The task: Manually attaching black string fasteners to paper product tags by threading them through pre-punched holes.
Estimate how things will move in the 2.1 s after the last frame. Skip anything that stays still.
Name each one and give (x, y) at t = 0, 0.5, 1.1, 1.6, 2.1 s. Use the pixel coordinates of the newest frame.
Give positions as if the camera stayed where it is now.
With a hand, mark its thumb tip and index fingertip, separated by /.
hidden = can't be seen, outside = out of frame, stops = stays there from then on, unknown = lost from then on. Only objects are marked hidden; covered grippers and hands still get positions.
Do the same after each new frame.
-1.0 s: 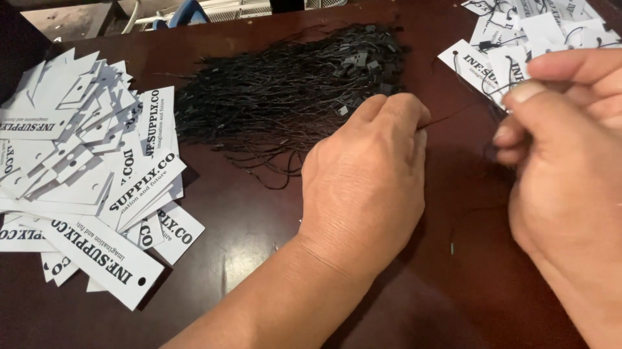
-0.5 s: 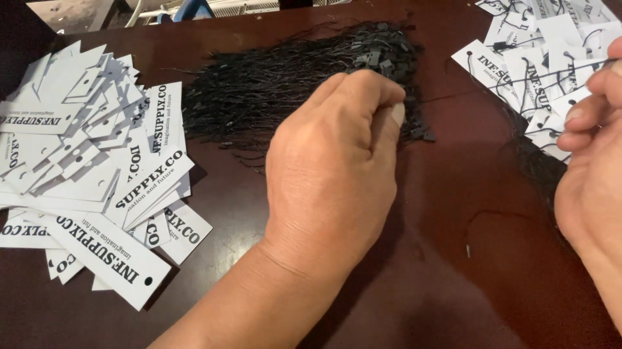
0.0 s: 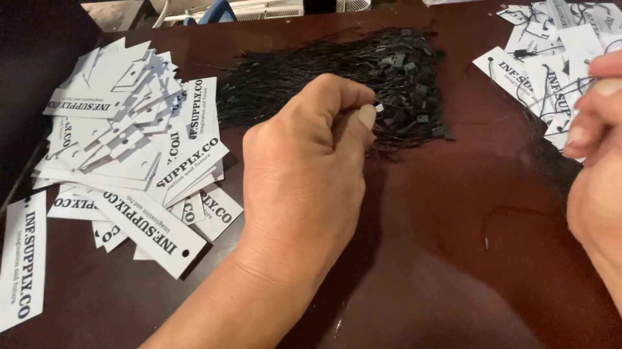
black string fastener: (569, 160) (425, 160) (422, 191) (413, 185) (415, 181)
left hand: (364, 113)/(373, 113) (418, 172)/(413, 143) (427, 172)/(416, 105) (402, 177)/(418, 168) (405, 171)/(399, 187)
right hand: (574, 110)/(568, 87) (442, 172)/(434, 135) (405, 199)/(417, 199) (409, 183)/(415, 189) (408, 182)/(415, 183)

